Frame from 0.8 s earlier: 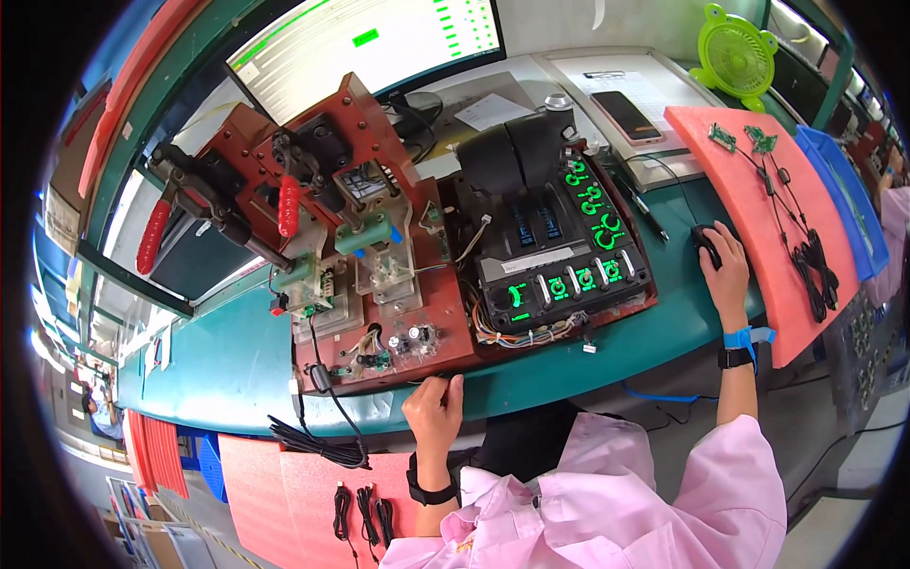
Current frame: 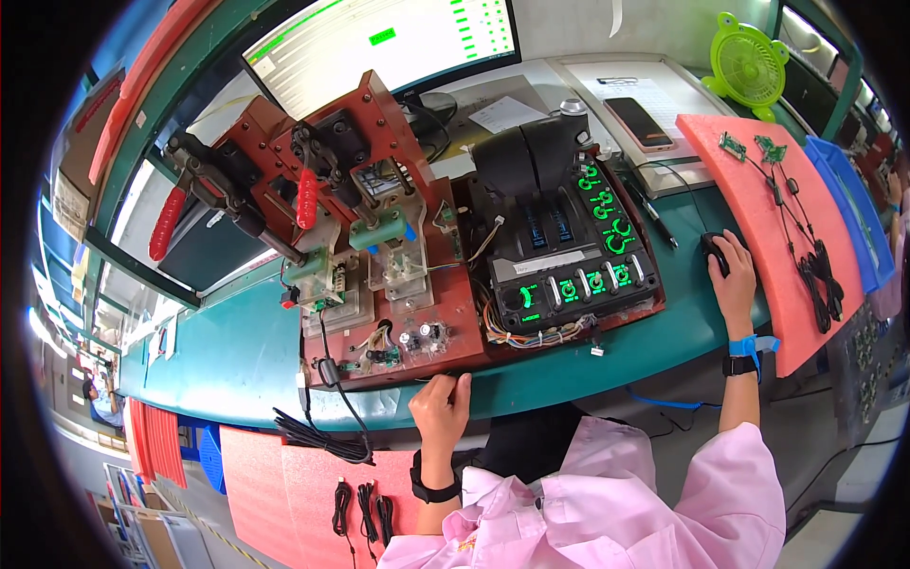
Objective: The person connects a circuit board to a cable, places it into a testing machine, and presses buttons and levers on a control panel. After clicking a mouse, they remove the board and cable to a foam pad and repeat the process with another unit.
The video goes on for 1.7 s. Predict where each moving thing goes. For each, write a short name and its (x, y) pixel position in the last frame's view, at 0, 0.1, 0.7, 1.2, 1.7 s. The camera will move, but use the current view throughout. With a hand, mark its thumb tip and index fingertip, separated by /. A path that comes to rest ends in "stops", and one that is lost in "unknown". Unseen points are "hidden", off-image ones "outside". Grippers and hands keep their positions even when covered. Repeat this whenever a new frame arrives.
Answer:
left hand: (466, 375)/(455, 392) (466, 375)/(455, 392) (466, 375)/(455, 393) (374, 405)/(379, 420) (304, 387)/(293, 391)
right hand: (714, 256)/(718, 238) (715, 257)/(718, 237) (715, 256)/(719, 237) (716, 251)/(724, 233) (460, 414)/(464, 397)

